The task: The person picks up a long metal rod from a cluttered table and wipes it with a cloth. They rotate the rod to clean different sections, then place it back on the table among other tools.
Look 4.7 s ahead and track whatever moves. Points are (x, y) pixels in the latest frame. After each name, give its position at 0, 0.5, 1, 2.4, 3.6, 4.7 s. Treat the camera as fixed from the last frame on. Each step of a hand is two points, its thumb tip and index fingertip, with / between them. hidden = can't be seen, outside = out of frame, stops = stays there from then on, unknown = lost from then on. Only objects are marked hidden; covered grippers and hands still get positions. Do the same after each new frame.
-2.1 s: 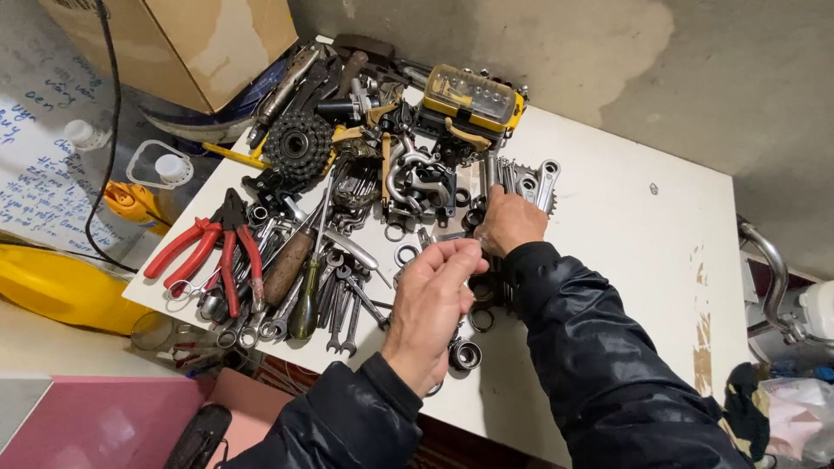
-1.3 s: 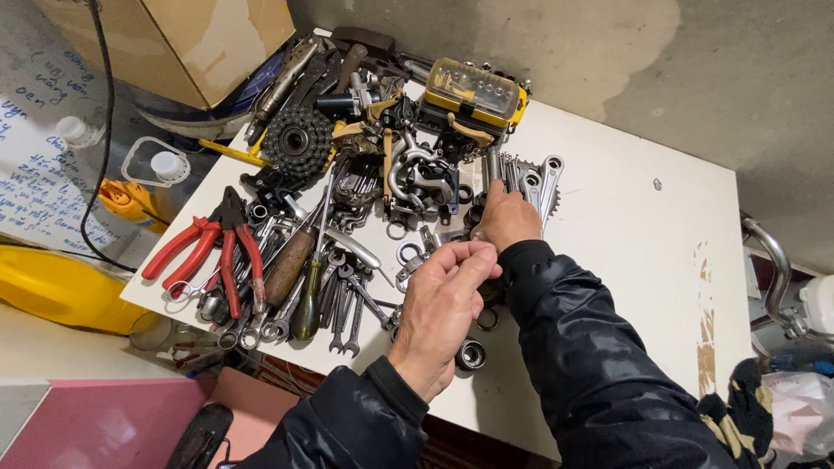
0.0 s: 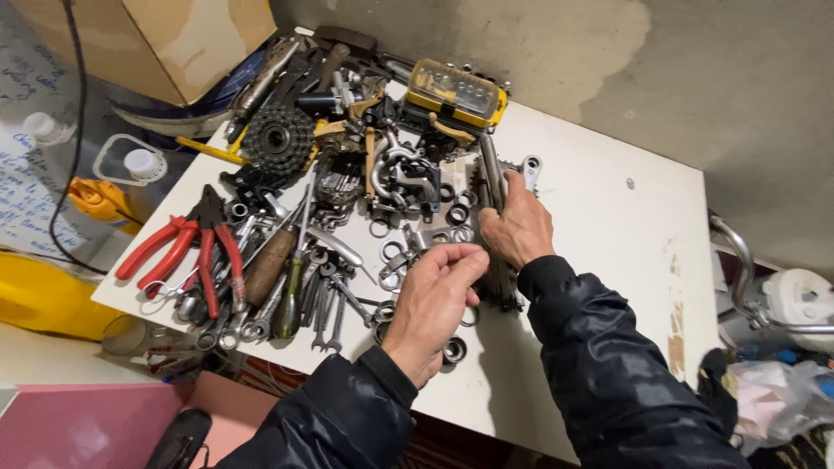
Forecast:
hollow steel tube: (495, 193) (569, 262) (587, 276) (718, 283) (545, 278) (560, 284)
long thin metal rod with bolt head: hidden hidden hidden (576, 378) (575, 315) (592, 324)
left hand: (482, 255)/(483, 254) (565, 311)/(546, 301) (587, 373)/(555, 324) (514, 463)/(535, 431) (561, 420)/(564, 381) (580, 426)/(576, 386)
right hand: (488, 214)/(504, 177) (566, 288)/(589, 239) (574, 305)/(599, 272) (692, 291)/(717, 286) (529, 297)/(542, 285) (539, 305)/(543, 273)

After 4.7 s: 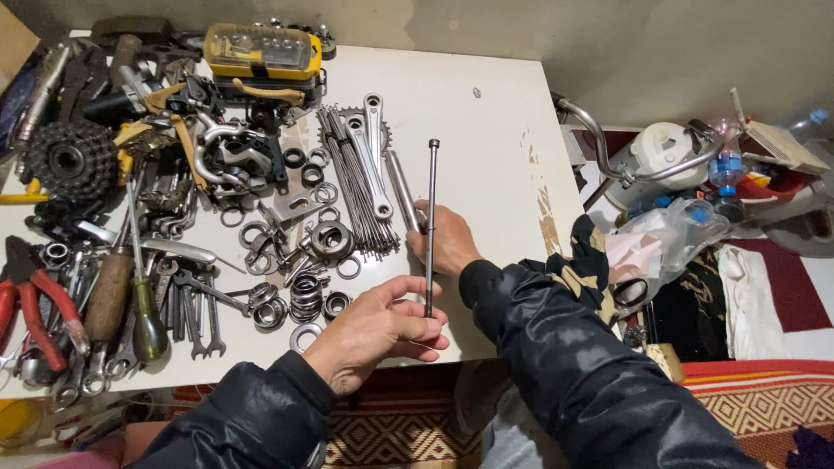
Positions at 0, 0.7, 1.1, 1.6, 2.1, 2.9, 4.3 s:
long thin metal rod with bolt head: (430, 234) (429, 231) (440, 229) (482, 211) (476, 260) (487, 251) (462, 252)
black and tan camouflage cloth: (581, 263) (581, 263) (581, 274) (667, 260) (642, 211) hidden (486, 193)
left hand: (438, 328)/(438, 295) (431, 301)/(437, 288) (437, 299)/(447, 286) (467, 294)/(472, 277) (461, 302)/(473, 310) (452, 309)/(467, 314) (440, 284)/(450, 295)
right hand: (415, 235)/(416, 204) (526, 259)/(554, 212) (594, 268)/(598, 257) (547, 200)/(534, 183) (501, 186)/(506, 170) (529, 161)/(550, 148) (485, 193)/(511, 167)

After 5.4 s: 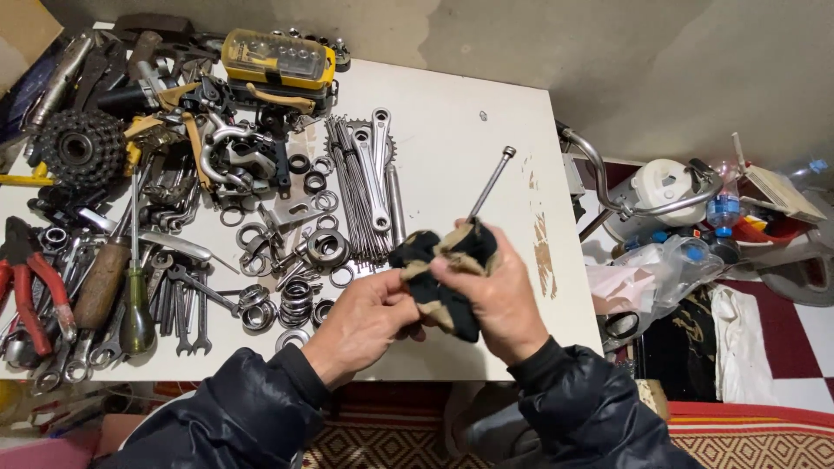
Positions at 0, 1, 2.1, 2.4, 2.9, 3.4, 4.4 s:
long thin metal rod with bolt head: (478, 206) (482, 278) (459, 281) (467, 298) (442, 284) (447, 297) (442, 274)
black and tan camouflage cloth: (446, 274) (519, 233) (492, 240) (504, 257) (496, 275) (503, 284) (496, 248)
left hand: (436, 300)/(442, 298) (446, 330)/(449, 348) (443, 305)/(444, 310) (447, 319)/(457, 339) (424, 296)/(420, 305) (432, 306)/(430, 320) (428, 282)/(446, 299)
right hand: (417, 266)/(452, 226) (526, 214)/(539, 199) (502, 212)/(500, 205) (512, 243)/(511, 240) (497, 255)/(498, 256) (494, 258)/(491, 260) (542, 196)/(485, 209)

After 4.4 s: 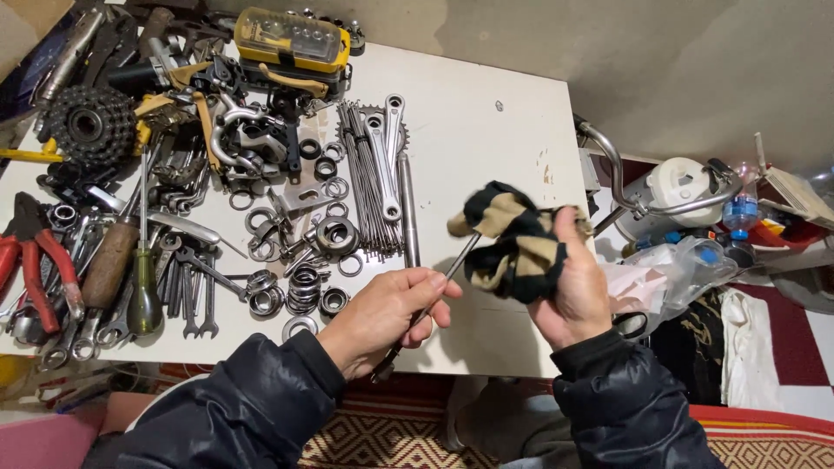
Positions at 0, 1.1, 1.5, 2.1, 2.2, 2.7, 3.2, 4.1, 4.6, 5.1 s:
long thin metal rod with bolt head: (455, 267) (475, 287) (470, 295) (464, 257) (479, 247) (492, 260) (486, 255) (493, 267) (494, 268) (499, 237)
black and tan camouflage cloth: (513, 242) (521, 270) (514, 272) (467, 257) (452, 261) (515, 244) (506, 247) (527, 234) (528, 238) (465, 273)
left hand: (441, 275)/(459, 293) (450, 295)/(449, 313) (451, 304)/(447, 324) (448, 275)/(452, 306) (453, 273)/(447, 319) (452, 293)/(460, 306) (445, 287)/(455, 309) (452, 299)/(459, 318) (458, 301)/(469, 315) (445, 281)/(450, 274)
right hand: (564, 191)/(504, 202) (518, 237)/(518, 237) (500, 248)/(501, 242) (503, 228)/(452, 236) (474, 261)/(459, 259) (523, 216)/(522, 211) (529, 214)/(524, 203) (531, 197)/(535, 206) (501, 224)/(502, 237) (473, 249)/(475, 241)

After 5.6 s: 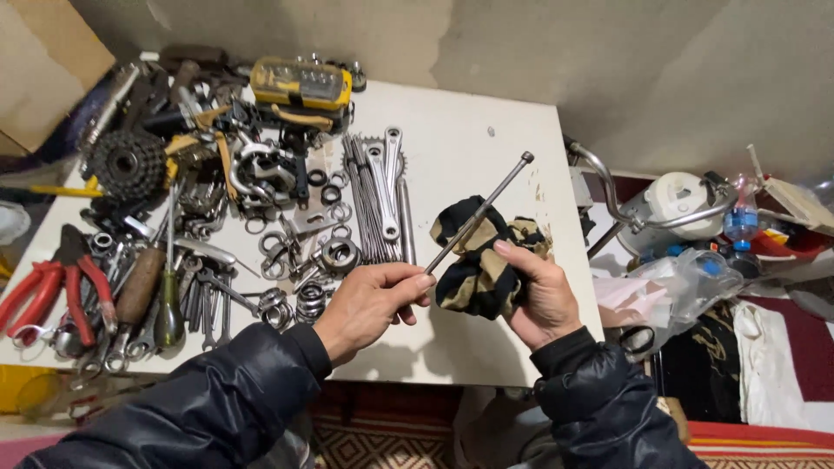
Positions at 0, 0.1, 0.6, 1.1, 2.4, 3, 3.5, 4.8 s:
long thin metal rod with bolt head: (464, 231) (469, 224) (461, 229) (490, 226) (470, 231) (464, 232) (467, 234) (499, 201)
black and tan camouflage cloth: (482, 257) (494, 252) (496, 252) (469, 273) (465, 264) (485, 287) (498, 277) (455, 256)
left hand: (427, 280)/(435, 281) (431, 282)/(438, 282) (434, 284)/(445, 289) (459, 283)/(470, 293) (446, 282)/(459, 284) (441, 278)/(449, 281) (442, 280)/(449, 282) (440, 289)/(452, 296)
right hand: (491, 245)/(481, 225) (505, 236)/(493, 222) (503, 253)/(515, 233) (469, 272)/(464, 251) (503, 254)/(488, 230) (476, 304)/(516, 235) (505, 261)/(510, 257) (463, 247)/(464, 231)

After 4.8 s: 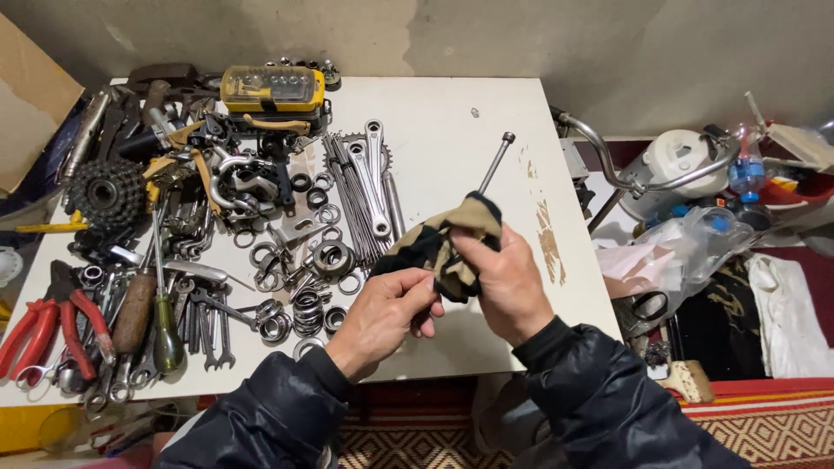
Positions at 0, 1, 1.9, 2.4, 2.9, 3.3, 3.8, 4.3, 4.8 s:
long thin metal rod with bolt head: (486, 181) (467, 275) (486, 184) (493, 268) (481, 274) (494, 279) (457, 263) (473, 190) (453, 284)
black and tan camouflage cloth: (446, 245) (499, 213) (453, 251) (545, 190) (534, 213) (530, 204) (541, 207) (447, 255) (467, 243)
left hand: (435, 281)/(450, 286) (450, 304)/(461, 314) (439, 287)/(449, 292) (455, 326)/(471, 332) (447, 319)/(447, 328) (457, 347)/(467, 357) (431, 305)/(436, 308) (450, 304)/(457, 309) (453, 314)/(456, 316)
right hand: (452, 235)/(452, 218) (518, 194)/(519, 185) (456, 242)/(453, 227) (570, 171)/(564, 155) (535, 194)/(540, 187) (569, 190)/(565, 172) (562, 185)/(560, 176) (460, 243)/(452, 231) (468, 242)/(465, 239)

